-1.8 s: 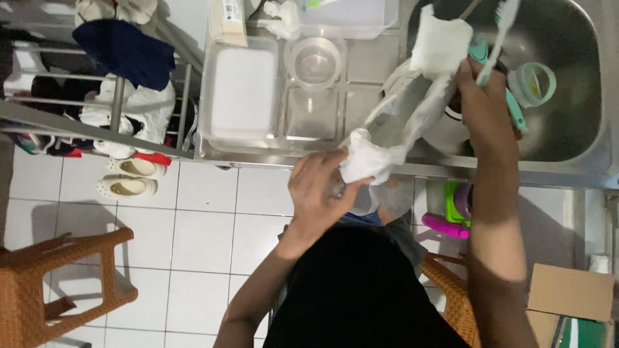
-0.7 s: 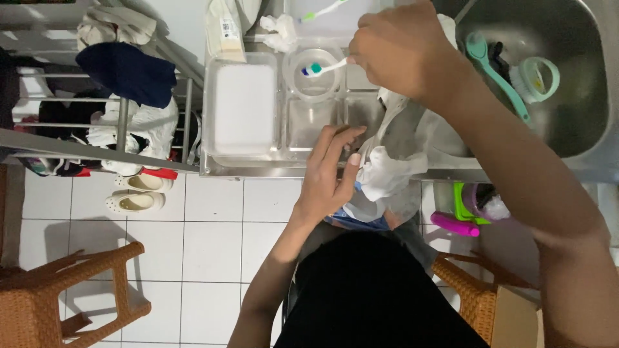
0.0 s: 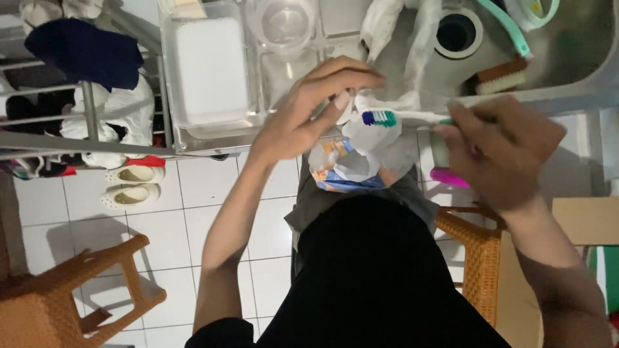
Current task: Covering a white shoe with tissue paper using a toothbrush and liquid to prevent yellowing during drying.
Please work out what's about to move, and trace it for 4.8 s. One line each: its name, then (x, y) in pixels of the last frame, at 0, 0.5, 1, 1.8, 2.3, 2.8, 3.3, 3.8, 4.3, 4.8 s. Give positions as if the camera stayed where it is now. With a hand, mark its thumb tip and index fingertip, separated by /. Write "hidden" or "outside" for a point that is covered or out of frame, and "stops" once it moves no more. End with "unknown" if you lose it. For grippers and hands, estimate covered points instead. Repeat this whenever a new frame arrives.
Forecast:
white shoe covered in tissue paper: (401, 48) (408, 38) (408, 21) (421, 58) (426, 57) (425, 55) (425, 49) (426, 46) (421, 41) (407, 40)
white and teal toothbrush: (443, 120) (434, 133) (420, 152) (417, 145) (422, 143) (434, 140) (435, 135) (424, 141) (414, 152) (441, 140)
left hand: (351, 96)/(378, 88) (375, 102)/(386, 109) (380, 97)/(382, 107) (378, 137)/(391, 94) (386, 143)/(393, 95) (392, 141)/(394, 96) (391, 137)/(396, 92) (381, 132)/(389, 92) (349, 122)/(389, 92) (372, 110)/(384, 104)
right hand: (438, 127)/(448, 109) (447, 140)/(443, 130) (436, 164)/(421, 151) (430, 135)/(428, 146) (438, 141)/(428, 139) (444, 141)/(437, 142) (443, 139)/(436, 143) (429, 143)/(423, 135) (439, 154)/(420, 147) (445, 151)/(431, 136)

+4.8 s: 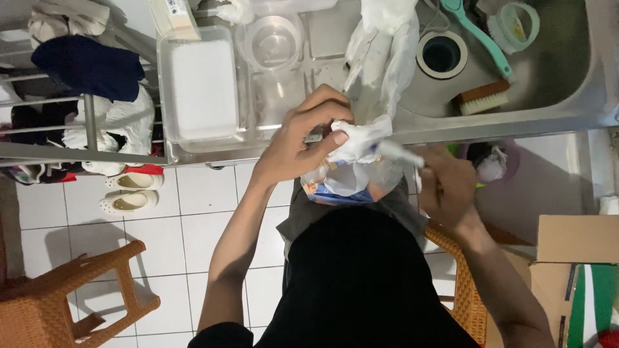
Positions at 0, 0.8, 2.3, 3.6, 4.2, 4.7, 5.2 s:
white shoe covered in tissue paper: (379, 70) (410, 59) (403, 53) (376, 54) (367, 55) stops
white and teal toothbrush: (418, 160) (397, 170) (409, 158) (403, 22) (274, 18) (270, 31) (271, 33)
left hand: (347, 132)/(359, 127) (393, 137)/(401, 119) (379, 138)/(387, 117) (377, 142)/(382, 121) (373, 135)/(374, 120) (376, 137)/(372, 120) (376, 138)/(379, 121)
right hand: (421, 171)/(409, 155) (400, 173)/(401, 161) (411, 163)/(414, 153) (405, 29)/(406, 21) (283, 23)/(274, 22) (285, 36)/(279, 31) (282, 44)/(291, 32)

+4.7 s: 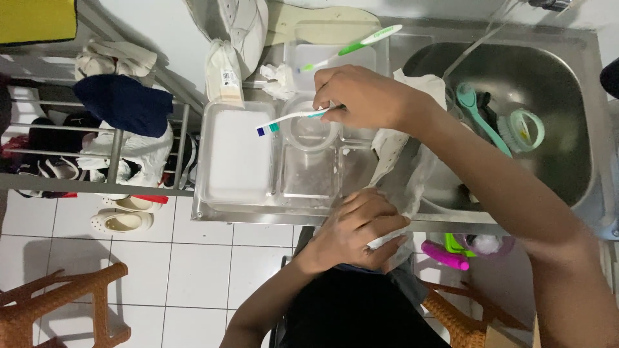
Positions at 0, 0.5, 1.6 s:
white shoe covered in tissue paper: (404, 159) (404, 163) (439, 170)
white and teal toothbrush: (311, 114) (313, 118) (351, 124)
left hand: (403, 233)/(404, 222) (404, 235)/(409, 222) (431, 270)/(429, 242)
right hand: (325, 120)/(319, 113) (322, 128)/(332, 119) (561, 198)/(569, 207)

